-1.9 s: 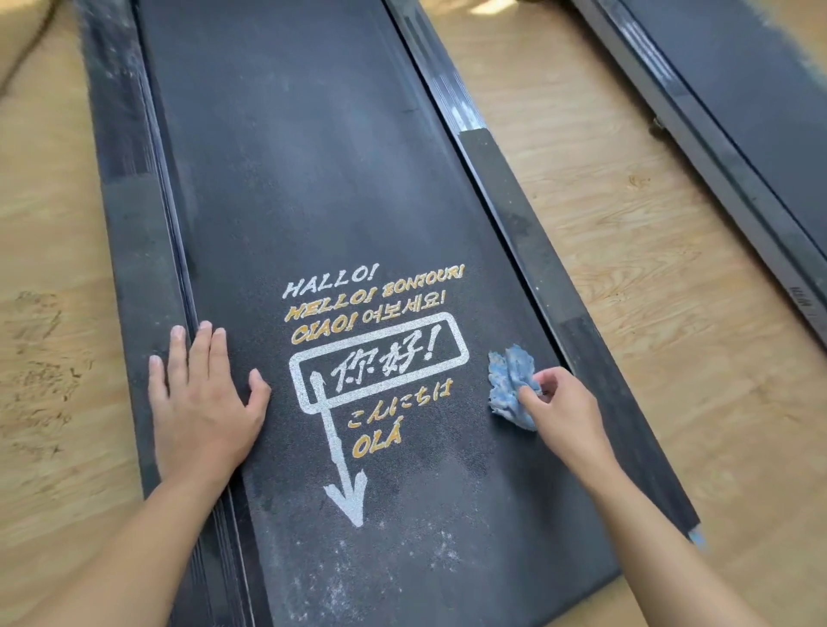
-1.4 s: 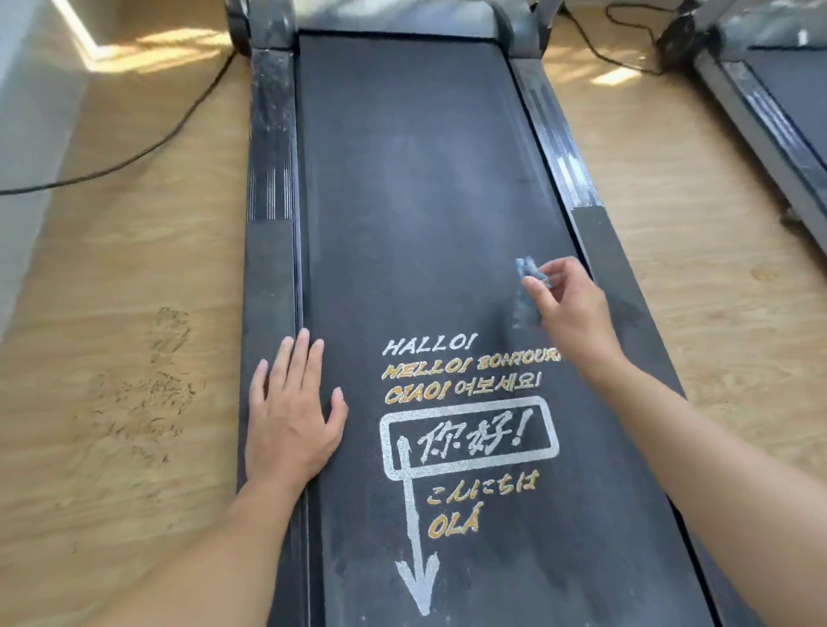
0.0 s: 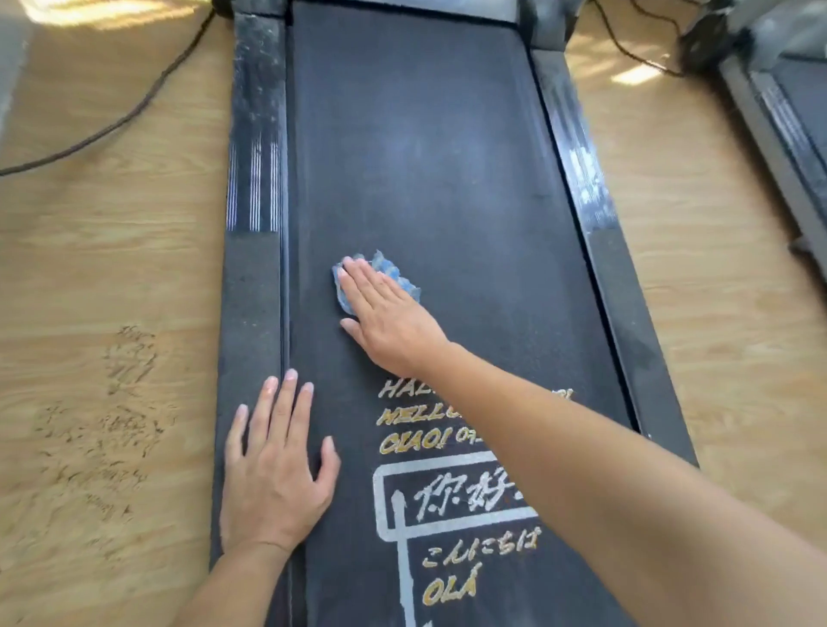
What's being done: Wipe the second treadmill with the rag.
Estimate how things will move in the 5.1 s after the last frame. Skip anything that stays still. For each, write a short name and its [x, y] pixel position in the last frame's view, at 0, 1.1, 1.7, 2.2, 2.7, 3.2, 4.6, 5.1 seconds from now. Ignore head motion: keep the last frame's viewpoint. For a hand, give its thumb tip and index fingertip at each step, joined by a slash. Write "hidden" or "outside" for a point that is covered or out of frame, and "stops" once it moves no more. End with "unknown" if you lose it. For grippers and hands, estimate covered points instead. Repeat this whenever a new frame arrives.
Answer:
blue striped rag: [375, 284] [462, 304] [368, 320] [585, 353] [337, 379] [597, 372] [324, 460] [618, 428]
left hand: [320, 439]/[297, 386] [322, 437]/[298, 385] [321, 437]/[299, 381] [308, 437]/[269, 387] [272, 527]/[259, 470] [266, 527]/[255, 471] stops
right hand: [352, 316]/[355, 270] [436, 332]/[443, 288] [335, 362]/[342, 310] [546, 368]/[579, 332] [296, 430]/[312, 366] [562, 389]/[597, 353] [286, 535]/[294, 462] [591, 446]/[613, 410]

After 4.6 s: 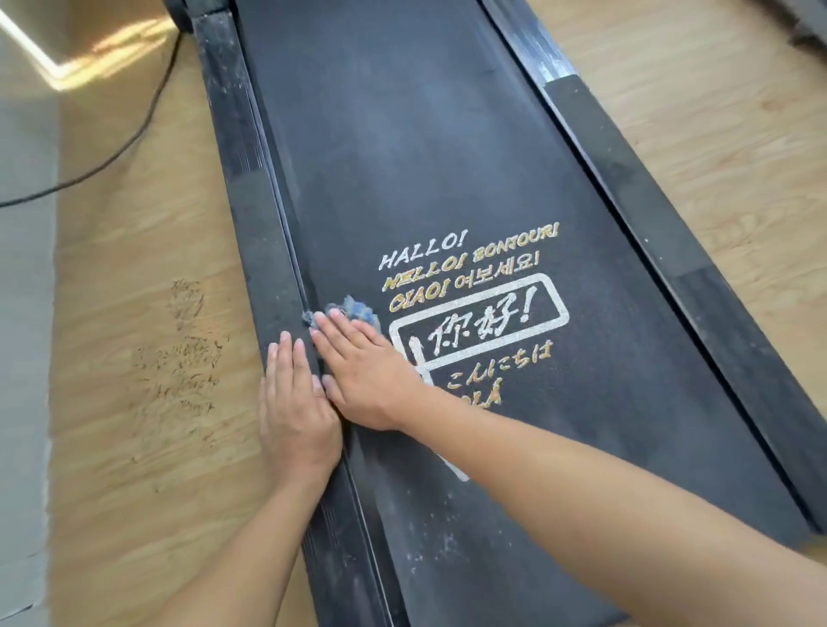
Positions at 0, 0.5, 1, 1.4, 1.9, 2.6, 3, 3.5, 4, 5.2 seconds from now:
blue striped rag: [342, 322] [606, 236] [349, 346] [623, 276] [464, 328] [629, 289] [466, 353] [582, 336] [485, 375] [380, 439]
left hand: [308, 379]/[292, 344] [309, 381]/[293, 345] [297, 383]/[292, 343] [296, 389]/[292, 344] [300, 389]/[294, 344] [309, 382]/[294, 347] [308, 381]/[292, 347] [304, 381]/[292, 348] [305, 378]/[292, 345] [302, 421]/[325, 386]
right hand: [324, 379]/[320, 332] [582, 258]/[601, 227] [339, 410]/[328, 353] [581, 305]/[608, 265] [432, 384]/[444, 319] [584, 321]/[620, 276] [424, 407]/[446, 342] [545, 376]/[562, 322] [436, 444]/[466, 363] [396, 427]/[394, 412]

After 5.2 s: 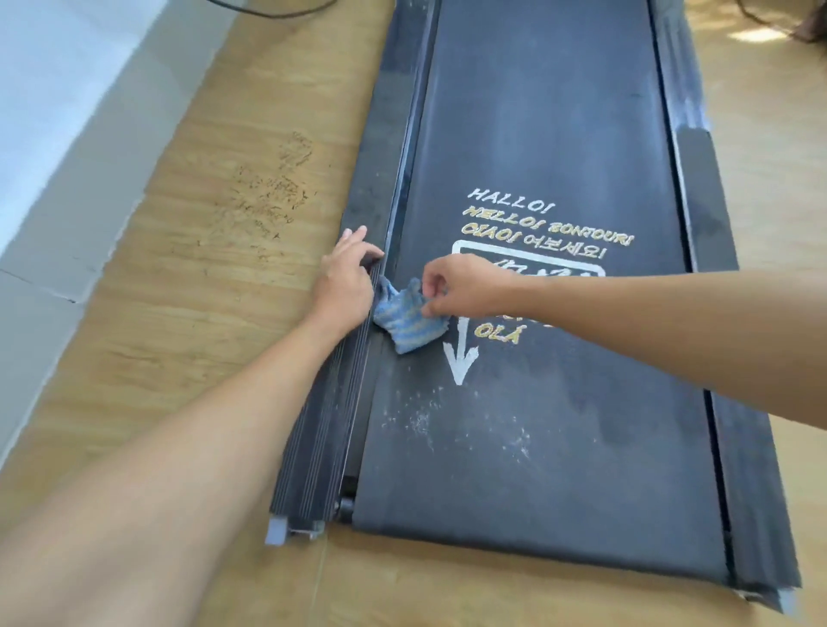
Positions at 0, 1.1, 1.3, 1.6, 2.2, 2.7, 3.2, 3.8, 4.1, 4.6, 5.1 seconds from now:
blue striped rag: [410, 314] [480, 285] [483, 287] [498, 292] [446, 318] [433, 311] [385, 458] [386, 511] [451, 296] [443, 332] [438, 407]
left hand: [351, 274]/[381, 260] [435, 275]/[453, 312] [472, 294]/[475, 290] [492, 304]/[489, 272] [343, 352]/[337, 327] [359, 372]/[342, 331] [328, 375]/[339, 332] [327, 383]/[342, 339] [343, 388]/[371, 342] [362, 392]/[384, 355] [380, 383]/[385, 353]
right hand: [428, 311]/[432, 300] [491, 268]/[481, 248] [497, 276]/[496, 257] [486, 299]/[479, 282] [436, 290]/[447, 288] [422, 297]/[439, 287] [390, 462]/[375, 449] [398, 510]/[383, 513] [471, 290]/[459, 287] [462, 331]/[450, 329] [449, 406]/[438, 400]

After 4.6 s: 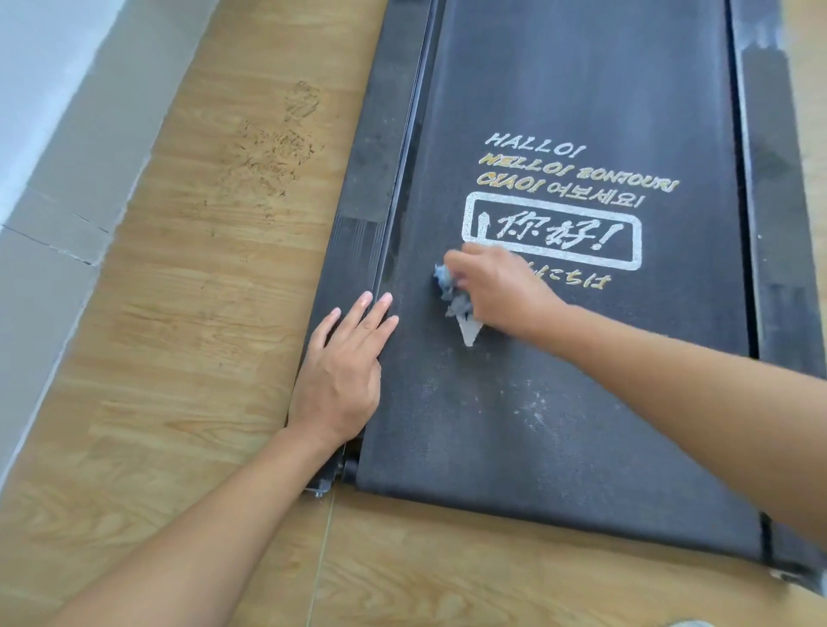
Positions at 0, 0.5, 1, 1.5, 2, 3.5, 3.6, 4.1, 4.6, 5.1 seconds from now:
blue striped rag: [454, 291] [446, 369] [498, 265] [514, 275] [490, 459] [591, 286] [590, 323] [633, 312] [649, 432] [644, 503]
left hand: [366, 352]/[390, 315] [385, 343]/[391, 313] [384, 346]/[392, 316] [379, 352]/[393, 315] [393, 350]/[397, 310] [401, 355]/[399, 304] [401, 357]/[400, 305] [499, 387]/[509, 332] [531, 416]/[531, 354] [531, 416]/[530, 355]
right hand: [474, 290]/[461, 287] [458, 368]/[446, 361] [515, 265]/[514, 260] [525, 280]/[514, 284] [511, 462]/[497, 460] [609, 284]/[607, 285] [603, 328]/[601, 324] [640, 309]/[644, 314] [671, 433]/[667, 442] [677, 518]/[663, 514]

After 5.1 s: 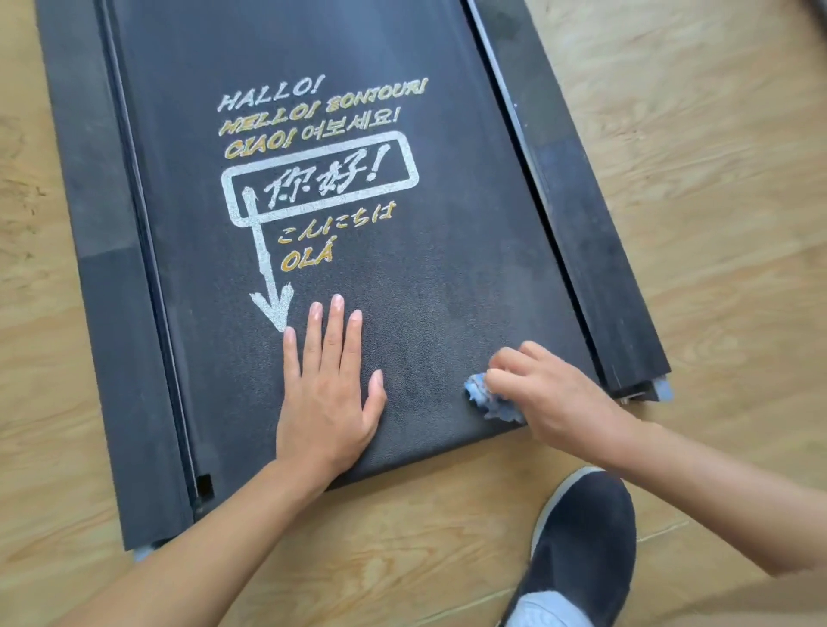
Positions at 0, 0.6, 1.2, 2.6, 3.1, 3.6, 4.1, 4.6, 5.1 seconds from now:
blue striped rag: [494, 397] [550, 382] [519, 306] [443, 281] [436, 279] [458, 284] [409, 299] [422, 299] [427, 298]
left hand: [371, 368]/[347, 311] [381, 357]/[365, 306] [388, 357]/[373, 309] [410, 278]/[408, 239] [397, 290]/[404, 232] [421, 259]/[424, 256] [389, 210]/[388, 243] [370, 223]/[364, 244] [418, 298]/[408, 273]
right hand: [527, 395]/[506, 400] [568, 375]/[565, 383] [536, 312]/[531, 308] [461, 270]/[456, 258] [451, 265]/[442, 258] [472, 254]/[449, 277] [451, 260]/[400, 275] [432, 274]/[431, 267] [443, 281]/[442, 255]

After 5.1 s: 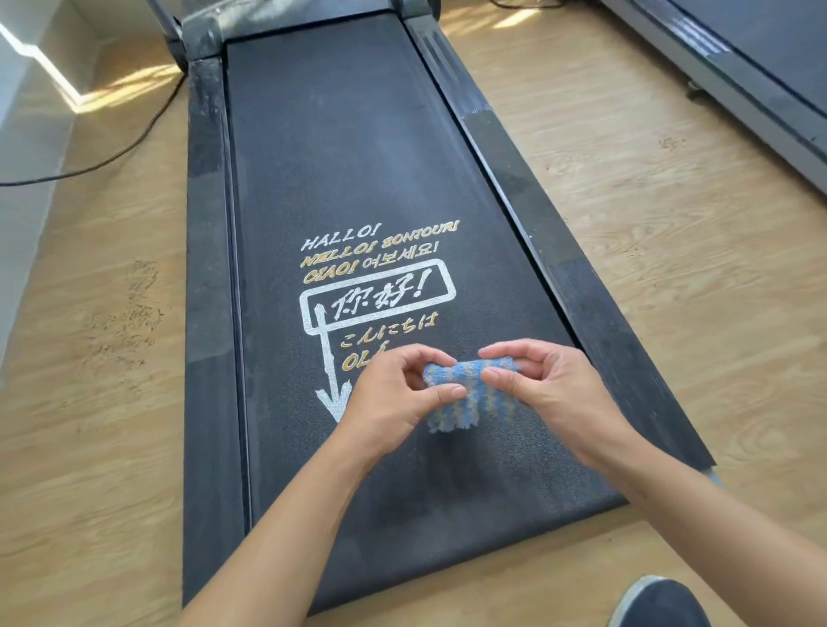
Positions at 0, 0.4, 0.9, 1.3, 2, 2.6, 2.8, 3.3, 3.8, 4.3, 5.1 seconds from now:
blue striped rag: [470, 390] [481, 370] [510, 312] [504, 305] [292, 351] [492, 309] [329, 341] [537, 343] [298, 445] [552, 380] [561, 381]
left hand: [463, 390]/[453, 369] [451, 367]/[449, 356] [255, 421]/[223, 389] [261, 422]/[225, 390] [225, 443]/[214, 395] [246, 481]/[230, 436] [230, 477]/[224, 434] [213, 478]/[207, 447] [199, 478]/[199, 446] [213, 475]/[202, 446] [209, 475]/[202, 447]
right hand: [484, 375]/[481, 354] [479, 376]/[497, 367] [485, 345]/[490, 299] [473, 344]/[484, 297] [257, 398]/[267, 347] [436, 326]/[484, 291] [282, 390]/[308, 335] [486, 370]/[526, 325] [270, 500]/[270, 436] [481, 392]/[543, 360] [502, 406]/[553, 363]

